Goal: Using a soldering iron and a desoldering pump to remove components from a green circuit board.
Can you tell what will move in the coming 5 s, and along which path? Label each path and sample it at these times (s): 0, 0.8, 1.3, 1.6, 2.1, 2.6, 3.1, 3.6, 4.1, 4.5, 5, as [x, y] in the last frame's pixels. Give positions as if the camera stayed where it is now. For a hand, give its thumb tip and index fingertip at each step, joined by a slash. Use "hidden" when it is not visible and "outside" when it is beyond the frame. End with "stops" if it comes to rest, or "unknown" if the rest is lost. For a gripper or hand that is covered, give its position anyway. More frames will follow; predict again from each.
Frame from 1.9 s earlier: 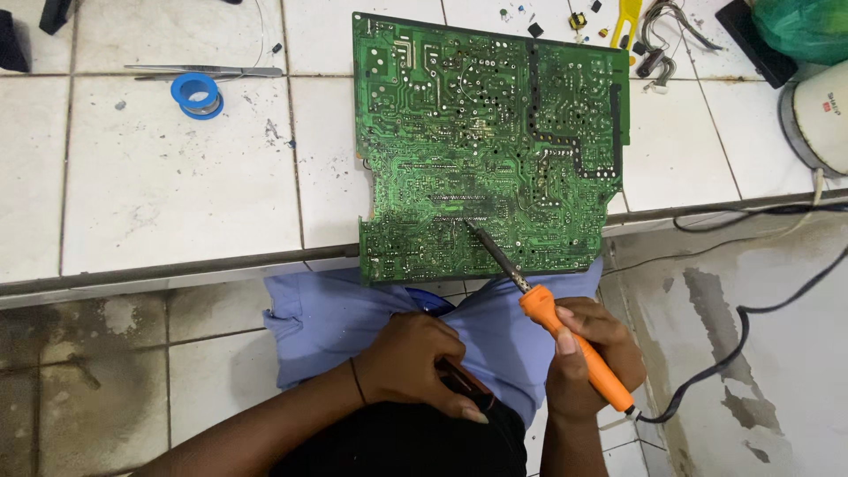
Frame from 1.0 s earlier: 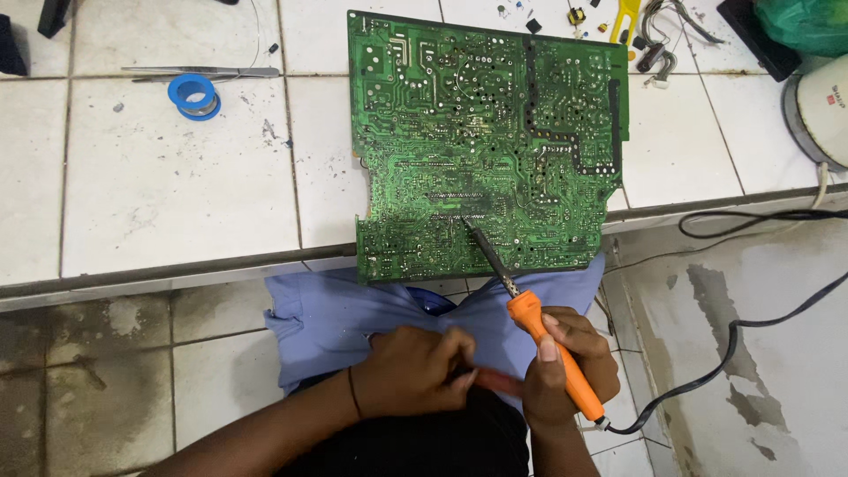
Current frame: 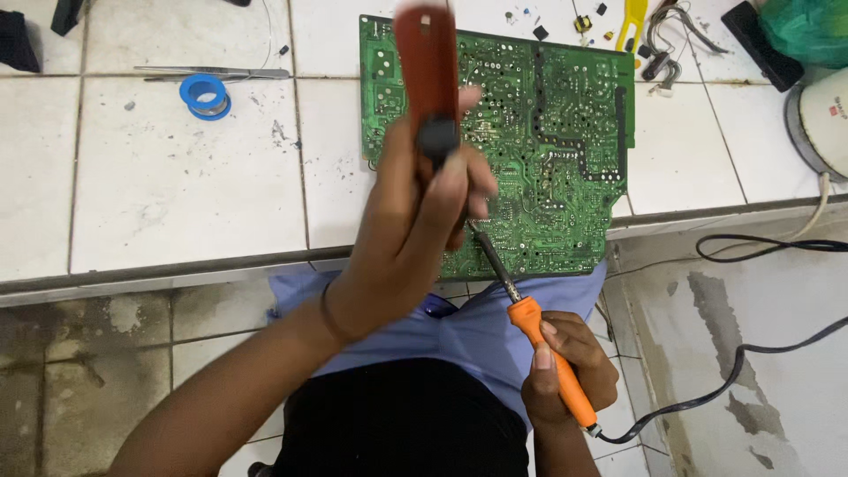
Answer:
orange soldering iron: [533, 326] [534, 326] [655, 295] [705, 303] [590, 315] [555, 313] [549, 312] [553, 309] [551, 309] [551, 311] [543, 320]
red and black desoldering pump: [437, 133] [468, 100] [526, 216] [532, 390] [464, 343] [431, 359] [440, 353] [432, 322] stops
left hand: [456, 168]/[474, 106] [485, 119]/[502, 93] [545, 215]/[558, 198] [567, 442]/[570, 441] [477, 394]/[460, 339] [455, 392]/[417, 361] [460, 372]/[432, 360] [438, 333]/[433, 329] [432, 336]/[430, 330] [439, 345]/[434, 337] [443, 337]/[438, 331]
right hand: [546, 347]/[548, 333] [548, 346]/[550, 336] [690, 325]/[676, 326] [734, 333]/[724, 333] [618, 336]/[611, 324] [579, 333]/[579, 322] [570, 333]/[572, 320] [573, 327]/[574, 317] [572, 327]/[573, 318] [572, 328]/[571, 320] [559, 336]/[562, 328]

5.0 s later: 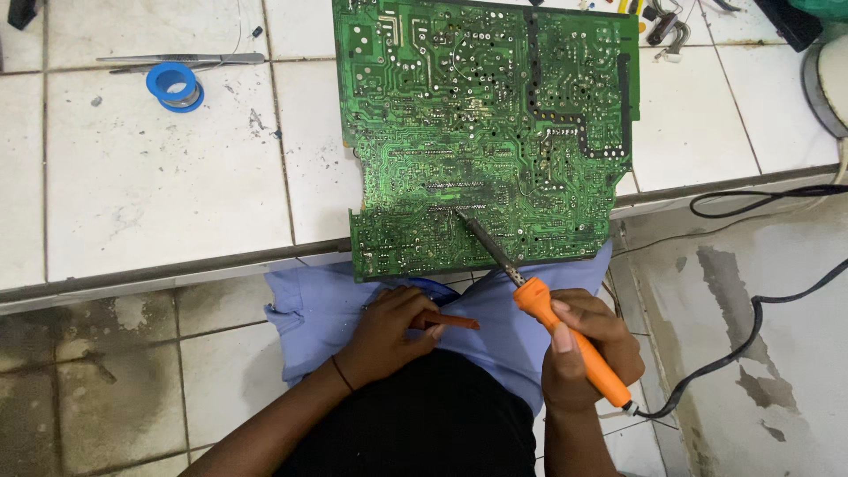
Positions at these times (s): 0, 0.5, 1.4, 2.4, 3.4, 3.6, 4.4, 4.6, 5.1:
orange soldering iron: [543, 309] [544, 305] [542, 303] [686, 293] [549, 310] [546, 310] [524, 319] stops
red and black desoldering pump: [431, 318] [449, 349] [388, 90] [549, 360] [433, 434] [430, 432] [431, 422] [428, 426] [432, 386]
left hand: [442, 328]/[436, 322] [459, 374]/[455, 346] [406, 108]/[424, 66] [586, 384]/[588, 380] [468, 467]/[436, 448] [454, 466]/[433, 448] [460, 474]/[432, 437] [457, 467]/[429, 443] [440, 385]/[450, 399]
right hand: [561, 325]/[564, 316] [564, 322]/[567, 312] [564, 318]/[564, 311] [710, 322]/[711, 321] [569, 328]/[571, 317] [566, 330]/[568, 316] [541, 341]/[542, 327] stops

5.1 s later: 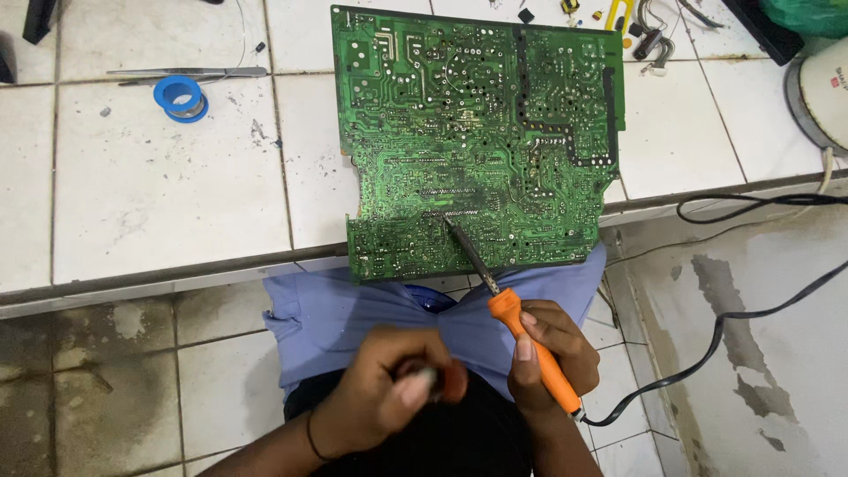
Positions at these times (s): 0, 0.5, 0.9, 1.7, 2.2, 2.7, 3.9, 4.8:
orange soldering iron: [513, 317] [516, 314] [518, 310] [517, 310] [667, 296] [570, 306] [531, 308] [519, 315]
red and black desoldering pump: [427, 379] [356, 150] [391, 87] [412, 93] [528, 319] [509, 408] [428, 380] [380, 315]
left hand: [434, 376]/[445, 393] [352, 131]/[372, 141] [409, 100]/[416, 41] [431, 110]/[445, 75] [558, 331]/[571, 335] [534, 438]/[555, 426] [431, 383]/[446, 391] [386, 337]/[409, 301]
right hand: [527, 338]/[529, 326] [532, 336]/[533, 324] [534, 335]/[535, 321] [534, 333]/[534, 320] [691, 324]/[688, 328] [598, 327]/[599, 317] [551, 327]/[555, 317] [535, 334]/[537, 323]

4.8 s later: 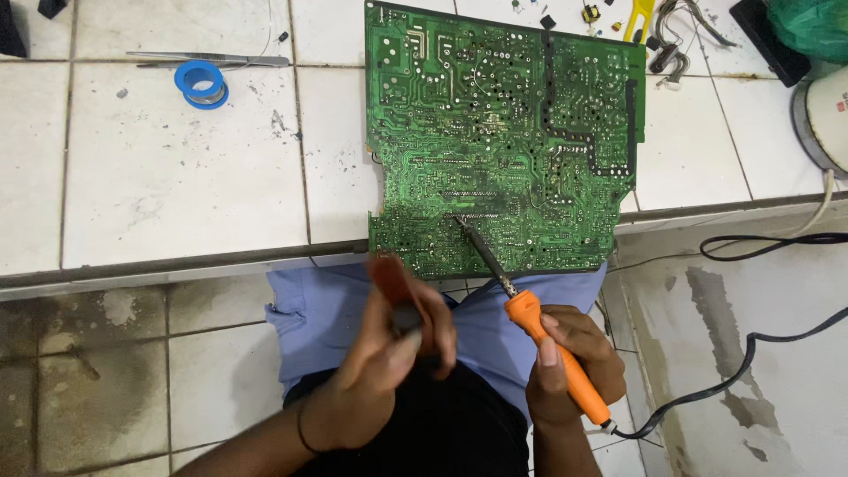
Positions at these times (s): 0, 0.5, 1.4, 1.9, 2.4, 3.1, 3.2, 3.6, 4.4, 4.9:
orange soldering iron: [533, 321] [525, 326] [527, 327] [682, 308] [550, 317] [552, 319] [550, 319] [550, 315] [544, 321] [523, 333]
red and black desoldering pump: [405, 315] [430, 107] [466, 96] [545, 373] [489, 425] [494, 365] [491, 359] [449, 310] [343, 258] [357, 190]
left hand: [412, 338]/[433, 302] [452, 135]/[465, 73] [486, 127]/[499, 78] [585, 412]/[589, 408] outside/[495, 434] [499, 374]/[490, 381] [495, 368]/[491, 374] [448, 323]/[476, 314] [338, 268]/[380, 271] [374, 206]/[395, 189]
right hand: [549, 340]/[551, 330] [541, 350]/[543, 335] [543, 351]/[546, 337] [706, 340]/[701, 332] [571, 338]/[574, 325] [572, 340]/[573, 328] [570, 339]/[571, 329] [573, 336]/[573, 325] [564, 342]/[566, 332] [536, 359]/[540, 348]

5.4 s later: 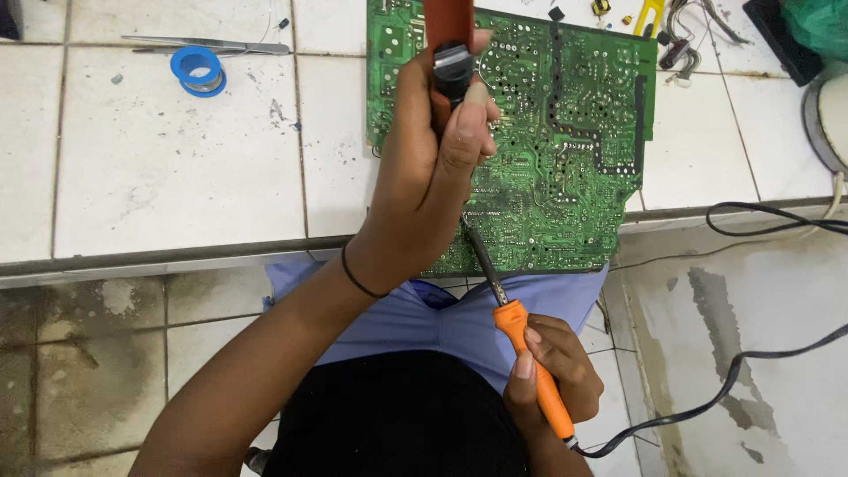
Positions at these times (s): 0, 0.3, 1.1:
orange soldering iron: [517, 330] [516, 329] [646, 298]
red and black desoldering pump: [452, 82] [457, 84] [537, 356]
green circuit board: [506, 138] [506, 138] [518, 179]
left hand: [468, 109]/[479, 41] [478, 114]/[483, 45] [551, 342]/[565, 349]
right hand: [530, 354]/[533, 345] [528, 351]/[532, 344] [664, 328]/[667, 326]

